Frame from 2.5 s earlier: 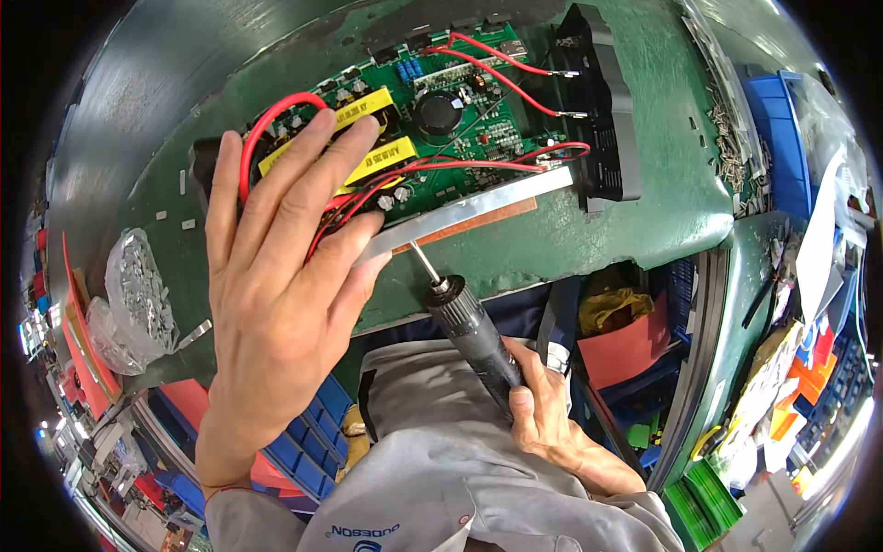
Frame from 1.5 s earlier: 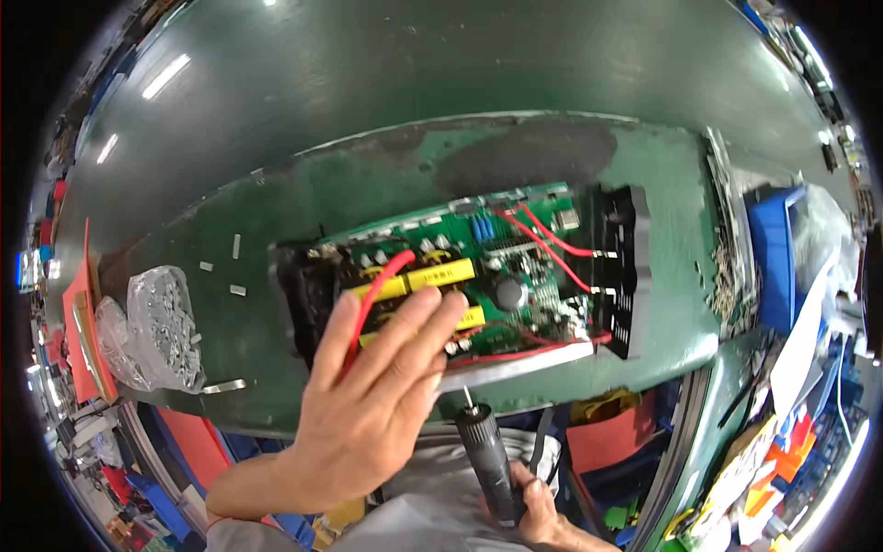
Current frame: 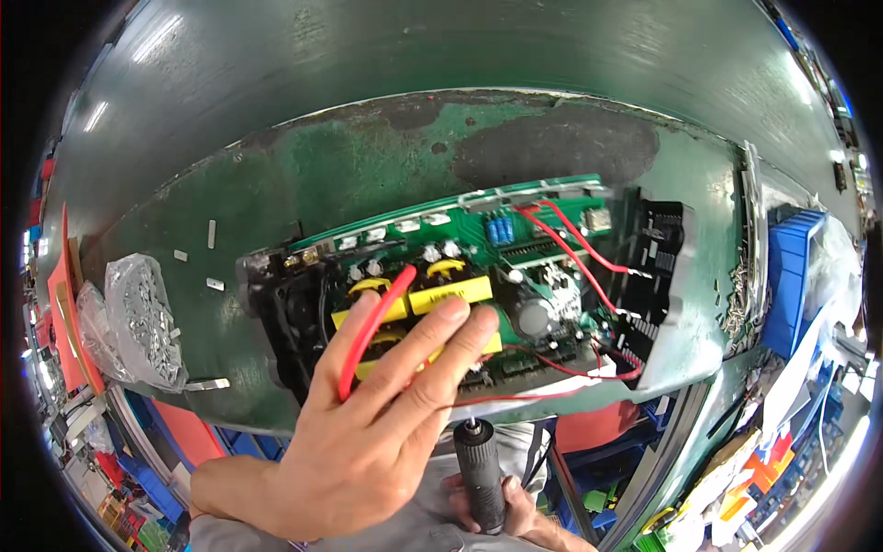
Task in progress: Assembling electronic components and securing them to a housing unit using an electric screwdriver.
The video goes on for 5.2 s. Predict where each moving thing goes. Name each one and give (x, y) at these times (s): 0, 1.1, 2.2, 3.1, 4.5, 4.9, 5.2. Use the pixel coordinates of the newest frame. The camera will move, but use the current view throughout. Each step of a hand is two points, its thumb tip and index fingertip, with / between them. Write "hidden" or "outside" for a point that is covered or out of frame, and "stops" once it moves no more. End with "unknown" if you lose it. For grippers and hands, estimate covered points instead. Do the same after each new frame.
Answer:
green circuit board assembly with black end panels: (469, 293) (473, 296) (442, 297) (450, 291) (496, 283) (567, 360) (527, 284)
black electric screwdriver: (480, 472) (448, 428) (464, 483) (462, 462) (644, 388) (675, 289) (675, 289)
left hand: (435, 405)/(430, 392) (366, 386)/(367, 378) (393, 403)/(373, 391) (394, 405)/(389, 364) (358, 395)/(336, 353) (470, 438)/(453, 410) (550, 441)/(552, 397)
right hand: (509, 476)/(436, 481) (474, 470)/(470, 432) (484, 507)/(465, 476) (448, 497)/(469, 453) (604, 447)/(637, 394) (602, 407)/(654, 347) (609, 354)/(657, 295)

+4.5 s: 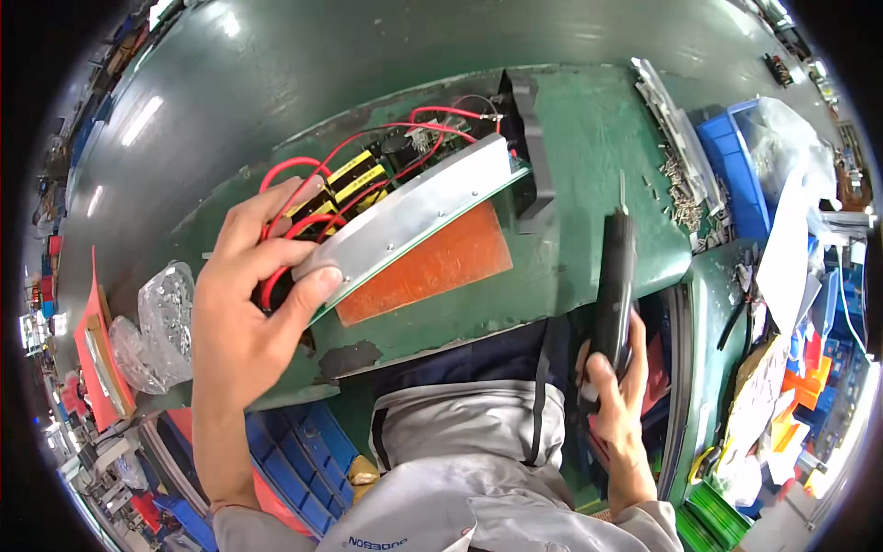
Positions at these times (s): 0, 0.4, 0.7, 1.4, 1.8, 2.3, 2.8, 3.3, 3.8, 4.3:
green circuit board assembly with black end panels: (400, 186) (421, 184) (445, 203) (356, 261) (380, 238) (385, 229) (391, 229) (415, 221) (413, 217) (403, 218)
black electric screwdriver: (614, 297) (594, 188) stops
left hand: (322, 279)/(308, 253) (389, 276)/(372, 251) (495, 318)/(480, 274) (218, 268)/(252, 232) (213, 250)/(209, 197) (276, 190)/(233, 173) (367, 183)/(367, 149) (449, 272)/(401, 127) (442, 252)/(423, 112) (444, 251)/(418, 117)
right hand: (587, 357)/(609, 304) (543, 288)/(563, 217) (529, 238)/(573, 194) (401, 219)/(416, 159) (389, 163)/(375, 149) (556, 175)/(553, 147) (549, 195)/(532, 182) (490, 256)/(529, 180) (491, 259)/(540, 180) (531, 225)/(480, 201)

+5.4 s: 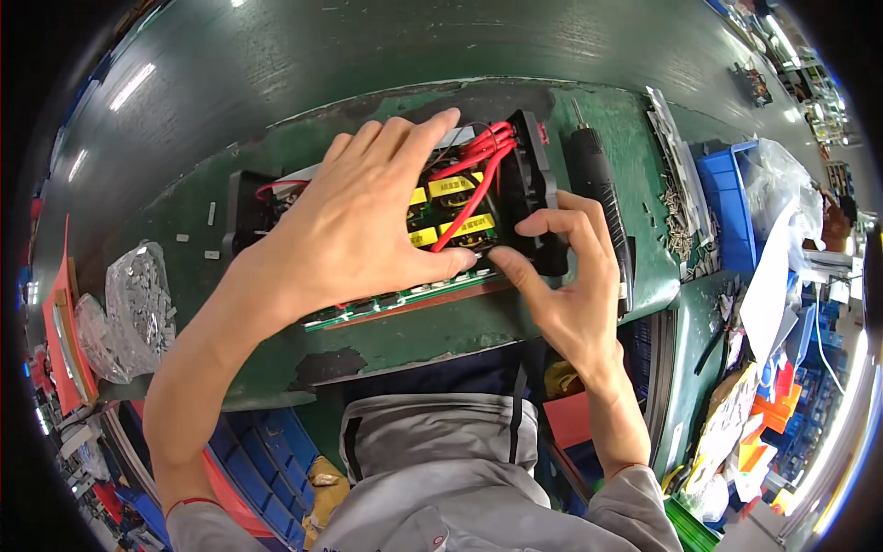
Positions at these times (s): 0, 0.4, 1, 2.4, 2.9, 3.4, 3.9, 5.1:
green circuit board assembly with black end panels: (421, 228) (417, 220) (378, 228) (417, 226) (366, 248) (355, 228) stops
ribbed aluminium heat sink bar: hidden hidden hidden (670, 165) (680, 165) (562, 218) (437, 297) (426, 387)
left hand: (448, 251)/(443, 118) (442, 254)/(439, 111) (329, 289)/(378, 152) (335, 297)/(335, 144) (426, 305)/(425, 225) (544, 287)/(502, 152) (390, 345)/(372, 259) (393, 408)/(398, 387)
right hand: (496, 258)/(523, 229) (502, 287)/(474, 271) (394, 296)/(375, 278) (666, 161)/(674, 155) (674, 152)/(682, 148) (565, 195)/(580, 171) (514, 315)/(503, 224) (491, 416)/(482, 350)

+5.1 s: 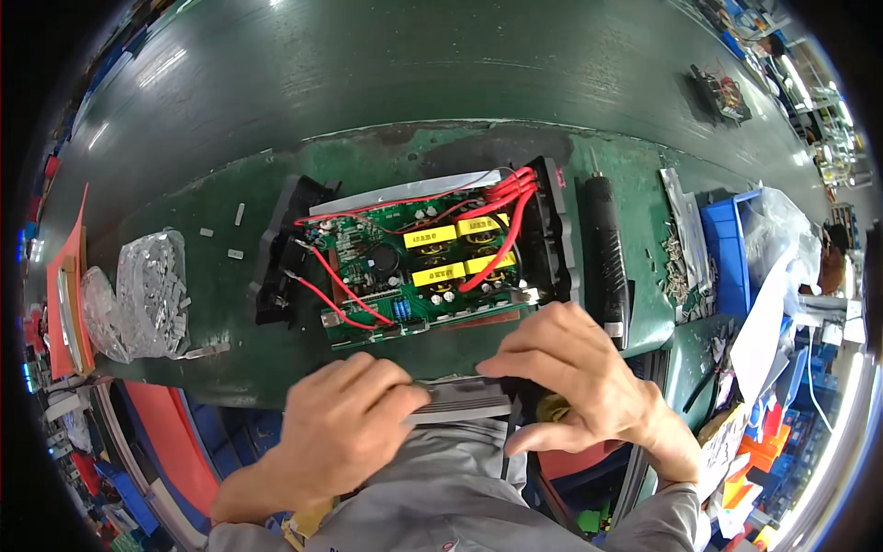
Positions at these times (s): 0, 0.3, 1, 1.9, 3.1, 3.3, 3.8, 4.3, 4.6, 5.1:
ribbed aluminium heat sink bar: (435, 402) (391, 379) (413, 375) (400, 388) (372, 387) (350, 410) (341, 427) (201, 334) (235, 308) (238, 328)
green circuit board assembly with red wires: (723, 97) (723, 97) (723, 97) (723, 97) (723, 97) (723, 97) (723, 97) (723, 97) (723, 97) (626, 50)
left hand: (401, 418)/(409, 399) (369, 380)/(365, 367) (385, 367)/(364, 369) (367, 377)/(352, 377) (343, 391)/(345, 376) (319, 419)/(337, 397) (329, 434)/(334, 415) (207, 346)/(196, 355) (222, 337)/(220, 330) (223, 355)/(217, 340)
right hand: (493, 431)/(490, 371) (483, 349)/(453, 315) (495, 345)/(469, 324) (532, 329)/(504, 305) (589, 154)/(570, 128) (569, 184)/(563, 159) (492, 244)/(489, 229) (667, 138)/(667, 117) (680, 87)/(681, 81) (658, 43)/(657, 41)

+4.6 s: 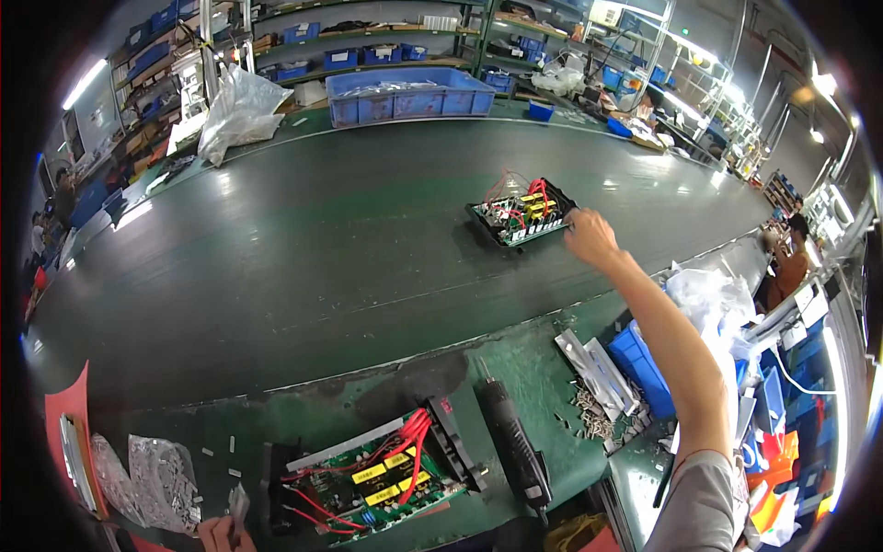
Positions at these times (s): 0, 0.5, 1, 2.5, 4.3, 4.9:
ribbed aluminium heat sink bar: (237, 506) (242, 521) (248, 517) outside (379, 548) outside
green circuit board assembly with red wires: (523, 213) (515, 220) (521, 226) (642, 325) stops
left hand: (230, 527)/(227, 521) (232, 539)/(226, 528) (239, 532)/(234, 524) outside outside/(356, 551) outside
right hand: (565, 231)/(565, 223) (540, 191)/(540, 186) (553, 204)/(552, 199) outside/(433, 546) (416, 543)/(393, 532) (422, 547)/(392, 530)

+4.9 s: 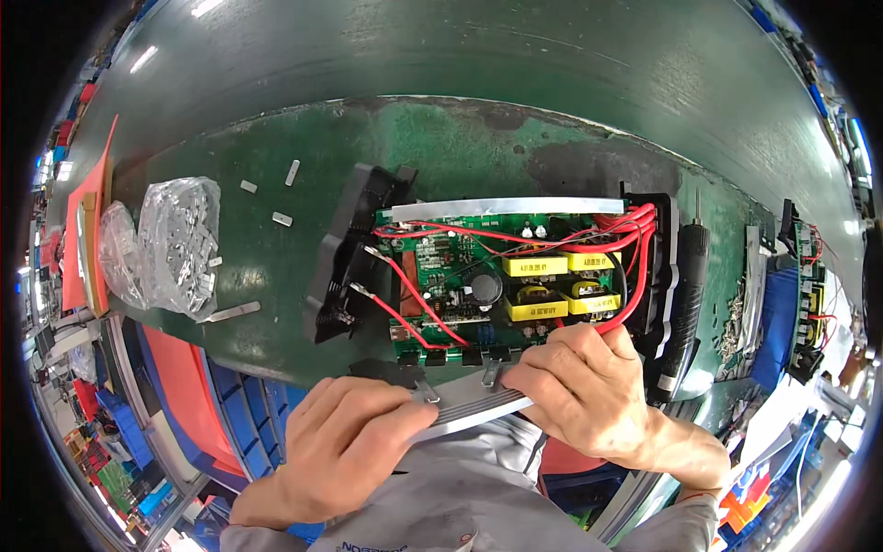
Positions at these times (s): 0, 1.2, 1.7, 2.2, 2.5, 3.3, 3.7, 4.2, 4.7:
ribbed aluminium heat sink bar: (465, 400) (451, 374) (461, 375) (478, 378) (470, 377) (461, 376) (462, 379) stops
left hand: (411, 425)/(420, 413) (406, 389)/(402, 359) (408, 390)/(424, 358) (431, 382)/(455, 356) (429, 388)/(443, 361) (415, 393)/(413, 371) (418, 394)/(425, 369) (421, 396)/(427, 369) (411, 395)/(430, 361)
right hand: (525, 404)/(512, 373) (514, 387)/(489, 356) (509, 390)/(493, 349) (516, 384)/(502, 351) (513, 384)/(498, 356) (517, 386)/(498, 352) (515, 387)/(486, 349) (526, 383)/(498, 354) (518, 383)/(502, 349)

